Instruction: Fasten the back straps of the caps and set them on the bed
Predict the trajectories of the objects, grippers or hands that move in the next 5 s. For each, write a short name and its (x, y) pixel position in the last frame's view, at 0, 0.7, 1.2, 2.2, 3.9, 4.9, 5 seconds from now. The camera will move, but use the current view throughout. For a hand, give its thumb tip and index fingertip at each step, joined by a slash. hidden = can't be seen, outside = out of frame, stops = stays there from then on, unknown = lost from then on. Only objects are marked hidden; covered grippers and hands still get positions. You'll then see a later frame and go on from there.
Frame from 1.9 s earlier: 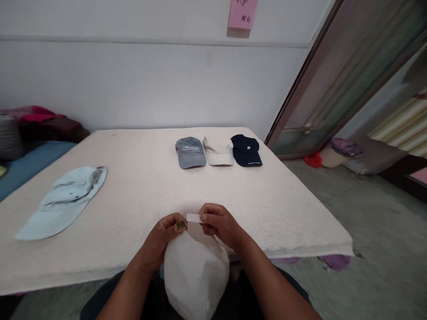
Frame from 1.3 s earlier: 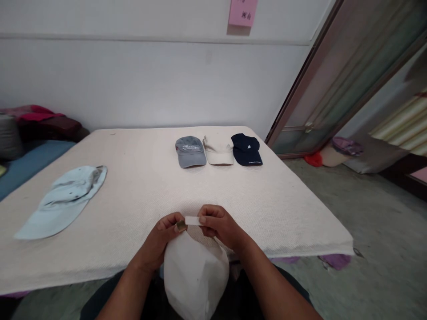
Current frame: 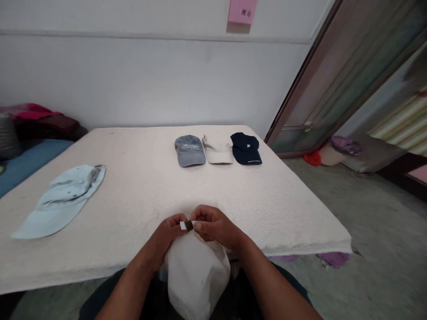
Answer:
white CK logo cap: (197, 271) (198, 271) (200, 270) (203, 272) (202, 276) (199, 248) (202, 248)
left hand: (192, 227)/(186, 228) (185, 220)/(187, 226) (187, 222)/(189, 224) (189, 223)/(183, 232) (189, 226)/(192, 235) (177, 217)/(184, 220) (179, 219)/(186, 222)
right hand: (195, 225)/(193, 224) (192, 233)/(189, 225) (194, 232)/(190, 224) (195, 237)/(192, 228) (192, 233)/(191, 230) (218, 199)/(215, 197) (219, 197)/(216, 195)

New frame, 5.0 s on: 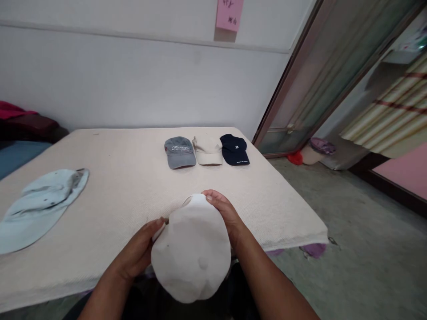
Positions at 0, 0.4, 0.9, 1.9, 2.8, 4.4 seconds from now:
white CK logo cap: (191, 250) (170, 243) (156, 222) hidden (266, 191) (266, 191)
left hand: (168, 221)/(175, 225) (146, 201)/(155, 200) (120, 198)/(134, 188) (176, 202)/(180, 198) (174, 205)/(175, 200) (60, 227)/(49, 237)
right hand: (208, 197)/(205, 196) (202, 199)/(194, 201) (205, 221)/(194, 207) unknown

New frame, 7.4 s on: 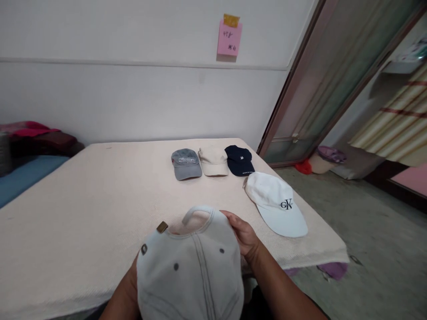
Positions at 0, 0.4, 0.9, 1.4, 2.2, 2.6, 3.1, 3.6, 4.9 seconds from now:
pale blue polo cap: (189, 269) (191, 272) (197, 280) (200, 291) (195, 294) (194, 295) (194, 294) (193, 298) (194, 300)
left hand: (168, 231)/(180, 233) (169, 237)/(179, 231) (186, 236)/(192, 232) (187, 244)/(190, 245) (183, 246)/(183, 249) (184, 245)/(184, 252) (186, 247)/(187, 250) (190, 251)/(189, 258) (195, 254)/(193, 259)
right hand: (227, 219)/(214, 217) (230, 235)/(217, 225) (219, 221)/(213, 221) (214, 222)/(207, 224) (198, 244)/(201, 253) (199, 242)/(202, 251) (200, 245)/(203, 252) (200, 251)/(202, 258) (199, 256)/(201, 258)

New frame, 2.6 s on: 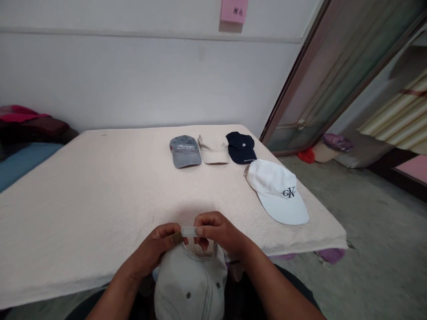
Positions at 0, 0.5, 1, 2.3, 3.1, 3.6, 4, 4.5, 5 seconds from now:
left hand: (181, 233)/(181, 240) (183, 235)/(184, 238) (187, 239)/(186, 246) (192, 243)/(190, 247) (191, 242)/(186, 239) (188, 239)/(181, 236) (189, 244)/(184, 239) (187, 234)/(186, 237) (187, 238)/(186, 237)
right hand: (197, 231)/(199, 240) (197, 234)/(201, 240) (197, 240)/(199, 246) (196, 244)/(198, 246) (195, 242)/(198, 245) (195, 232)/(198, 235) (195, 234)/(188, 229) (191, 235)/(189, 233) (193, 244)/(188, 235)

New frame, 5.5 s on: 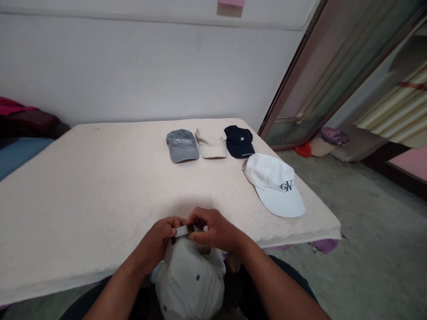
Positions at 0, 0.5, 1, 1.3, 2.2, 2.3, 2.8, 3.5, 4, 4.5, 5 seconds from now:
pale blue polo cap: (190, 276) (191, 278) (192, 280) (191, 278) (191, 277) (192, 276) (193, 280) (196, 280) (198, 278) stops
left hand: (177, 235)/(182, 233) (187, 229)/(188, 233) (187, 229)/(179, 235) (187, 232)/(175, 234) (189, 230)/(178, 234) (189, 231)/(177, 234) (192, 233)/(180, 235) (191, 235)/(178, 237) (194, 235)/(187, 234) (193, 235)/(187, 232) (191, 225)/(194, 238)
right hand: (192, 238)/(189, 228) (195, 237)/(191, 230) (196, 239)/(192, 231) (195, 241)/(191, 230) (198, 239)/(190, 229) (200, 237)/(191, 228) (194, 227)/(196, 228) (192, 236)/(197, 234) (192, 235)/(197, 234) (194, 232)/(197, 232) (194, 230)/(198, 232)

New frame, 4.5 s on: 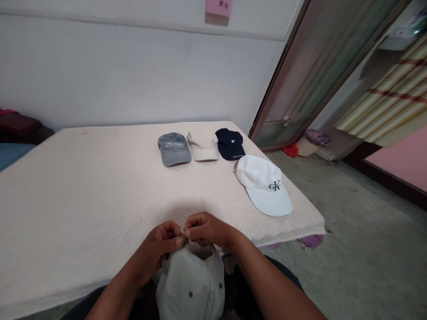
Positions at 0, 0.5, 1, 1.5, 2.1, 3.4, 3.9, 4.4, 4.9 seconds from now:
pale blue polo cap: (191, 284) (191, 285) (192, 287) (191, 283) (180, 266) (207, 208) (213, 203) (221, 213) (221, 189)
left hand: (185, 240)/(178, 236) (182, 230)/(185, 243) (187, 240)/(192, 248) (181, 230)/(183, 247) (163, 215)/(172, 216) (185, 187)/(191, 180) (198, 193)/(195, 189) (207, 212)/(210, 212) (210, 190)/(202, 179)
right hand: (185, 237)/(188, 236) (185, 235)/(190, 236) (187, 235)/(192, 236) (187, 229)/(191, 230) (194, 218)/(190, 218) (236, 172)/(235, 172) (239, 178)/(238, 173) (228, 185)/(226, 186) (237, 176)/(236, 168)

